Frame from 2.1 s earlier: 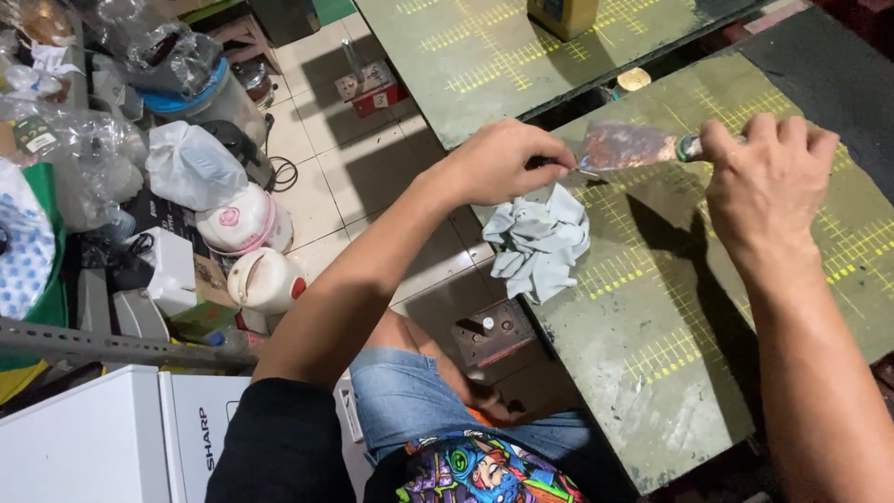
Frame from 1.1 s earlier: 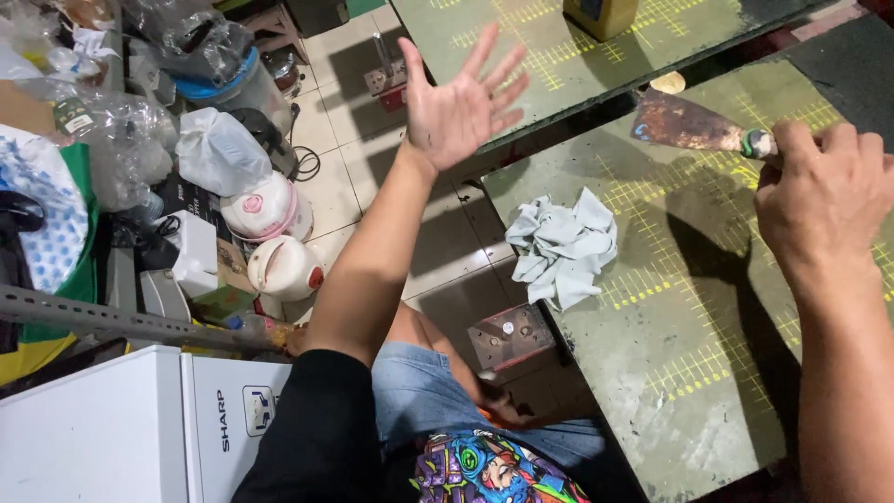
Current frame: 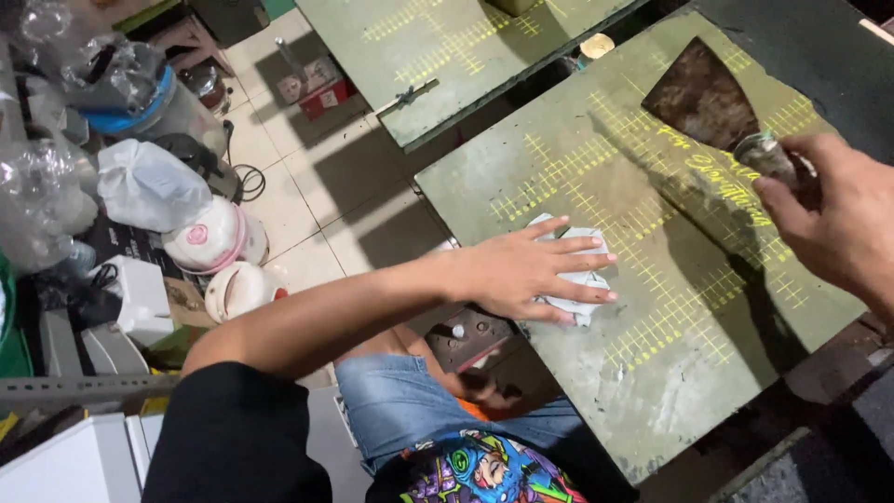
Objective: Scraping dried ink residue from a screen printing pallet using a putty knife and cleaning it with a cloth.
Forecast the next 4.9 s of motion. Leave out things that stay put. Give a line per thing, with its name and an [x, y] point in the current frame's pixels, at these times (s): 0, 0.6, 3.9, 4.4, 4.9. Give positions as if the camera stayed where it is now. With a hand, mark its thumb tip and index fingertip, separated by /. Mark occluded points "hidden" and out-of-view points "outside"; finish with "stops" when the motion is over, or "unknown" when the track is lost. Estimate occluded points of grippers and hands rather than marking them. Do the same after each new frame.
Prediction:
rusty putty knife: [733, 126] [778, 106] [664, 157] [745, 153] [788, 197]
pale blue-grey cloth: [576, 272] [513, 69] [484, 159] [590, 230] [571, 82]
left hand: [570, 322]/[615, 297] [489, 78]/[498, 65] [530, 184]/[535, 143] [621, 298]/[657, 278] [578, 77]/[562, 83]
right hand: [762, 180]/[781, 148] [792, 155]/[818, 126] [727, 55]/[704, 63] [757, 46]/[743, 76] [879, 63]/[863, 82]

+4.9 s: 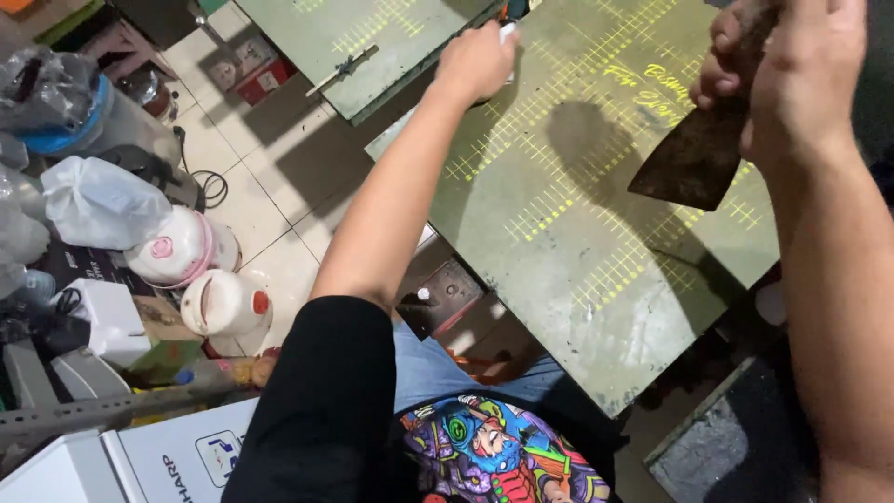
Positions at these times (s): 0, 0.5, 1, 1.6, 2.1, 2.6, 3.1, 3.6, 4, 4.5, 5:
rusty putty knife: [715, 123] [601, 169] [482, 207] [489, 211] [479, 217] [480, 222] [489, 233] [488, 232] [493, 245] [510, 261] [504, 141]
pale blue-grey cloth: [506, 39] [387, 138] [409, 124] [402, 145] stops
left hand: [512, 33]/[499, 42] [391, 111]/[364, 157] [420, 88]/[412, 57] [430, 146]/[434, 118] [467, 238]/[455, 238] [468, 254]/[462, 255] [480, 245]/[463, 255] [483, 252]/[476, 258] [456, 223]/[462, 222] [392, 216]/[411, 210] [440, 201]/[444, 187]
right hand: outside [612, 33]/[598, 54] [433, 83]/[418, 82] [446, 83]/[442, 88] [441, 89]/[434, 88] [426, 104]/[418, 83] [439, 98]/[453, 146] [437, 108]/[441, 154] [448, 116]/[455, 149] [447, 134]/[451, 155] outside/[526, 16]

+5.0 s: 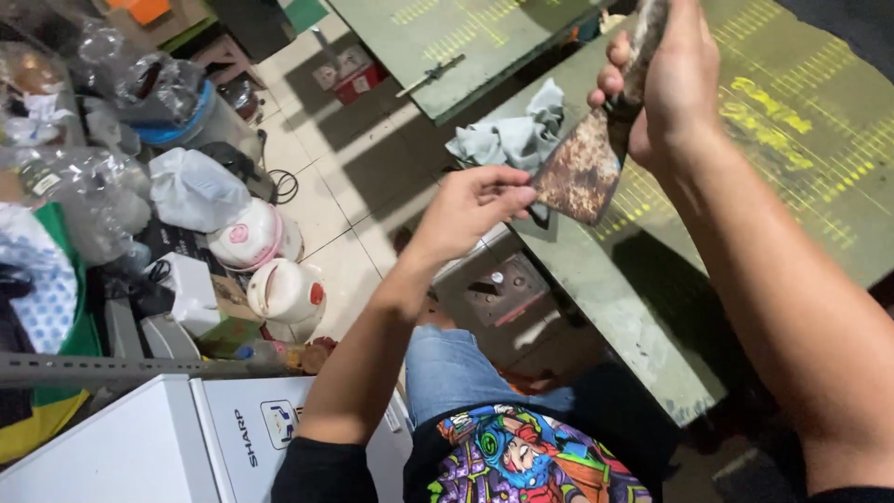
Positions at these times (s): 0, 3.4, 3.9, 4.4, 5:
rusty putty knife: [601, 140] hidden [842, 133] [782, 112] [752, 115]
pale blue-grey cloth: [510, 140] [684, 62] [618, 79] [508, 152] [532, 159]
left hand: [529, 195]/[530, 184] [689, 60]/[729, 1] [636, 111]/[656, 91] [525, 180]/[535, 146] [555, 195]/[566, 166]

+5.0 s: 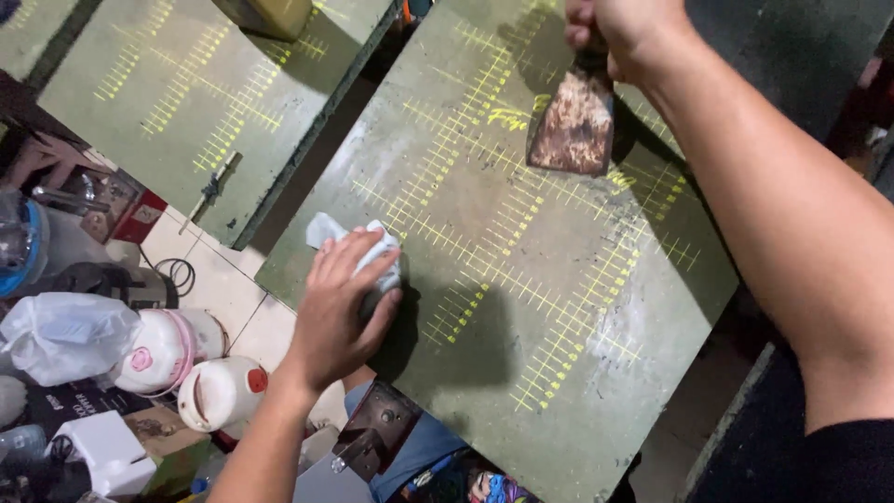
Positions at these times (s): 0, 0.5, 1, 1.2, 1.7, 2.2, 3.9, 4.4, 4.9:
rusty putty knife: [580, 101] [592, 94] [604, 87] [602, 92] [635, 93] [566, 113] hidden [649, 126] [640, 128]
pale blue-grey cloth: [360, 251] [360, 249] [359, 248] [359, 251] [358, 246] [403, 253] [396, 233] [395, 239] [398, 242]
left hand: [396, 291]/[397, 251] [400, 283]/[399, 252] [393, 278]/[398, 251] [393, 278]/[396, 251] [394, 278]/[398, 252] [428, 266]/[436, 223] [533, 291]/[548, 228] [507, 305]/[522, 247] [475, 321]/[490, 256]

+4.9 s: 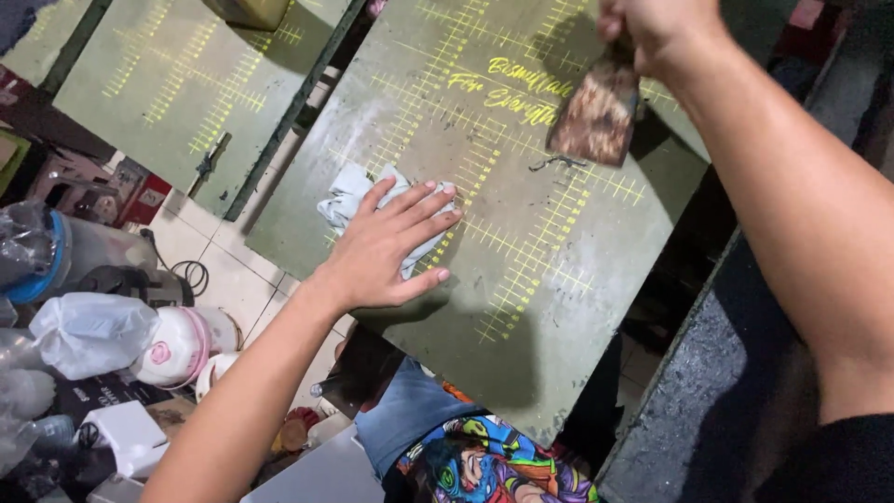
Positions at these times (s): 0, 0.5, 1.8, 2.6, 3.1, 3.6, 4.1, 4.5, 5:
rusty putty knife: [603, 95] hidden [571, 115] [568, 131] [568, 105] [452, 57] [374, 55] [347, 143] [375, 168]
pale blue-grey cloth: [377, 210] [378, 211] [382, 214] [384, 212] [407, 225] stops
small ink-stained stick: [205, 166] [205, 166] [205, 166] [205, 166] [205, 166] [205, 166] [196, 160] [150, 208] [204, 273]
left hand: [448, 275]/[460, 216] [448, 272]/[460, 214] [448, 273]/[461, 218] [449, 272]/[463, 219] [403, 236]/[412, 200] [205, 166]/[193, 145] [209, 162]/[217, 159] [156, 217]/[185, 205] [214, 264]/[227, 281]

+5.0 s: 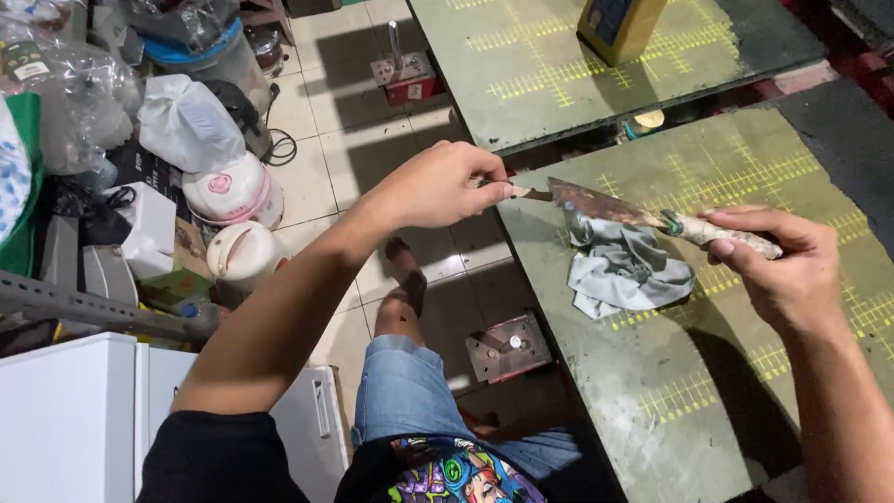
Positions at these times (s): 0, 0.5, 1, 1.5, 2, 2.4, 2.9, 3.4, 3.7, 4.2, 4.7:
rusty putty knife: [643, 217] [640, 231] [649, 226] [652, 216] [715, 164] [708, 183] [881, 191] [892, 228] outside outside outside
pale blue-grey cloth: [626, 265] [626, 265] [626, 265] [626, 265] [626, 265] [626, 265] [626, 265] [690, 259] [738, 319] [730, 297] [683, 147]
small ink-stained stick: [528, 193] [524, 206] [535, 222] [551, 233] [488, 131] [521, 94] [511, 107] stops
left hand: [513, 188]/[495, 204] [515, 205]/[507, 210] [518, 218]/[505, 214] [522, 224]/[512, 220] [486, 139]/[475, 105] [505, 104]/[504, 83] [629, 277]/[660, 237] [712, 281]/[745, 265] [700, 348]/[754, 354] [699, 328]/[741, 328] [687, 170]/[704, 150]
right hand: [712, 247]/[714, 224] [711, 262]/[719, 238] [723, 252]/[728, 231] [724, 242]/[728, 222] [791, 214]/[800, 190] [792, 200]/[783, 202] outside outside outside outside outside

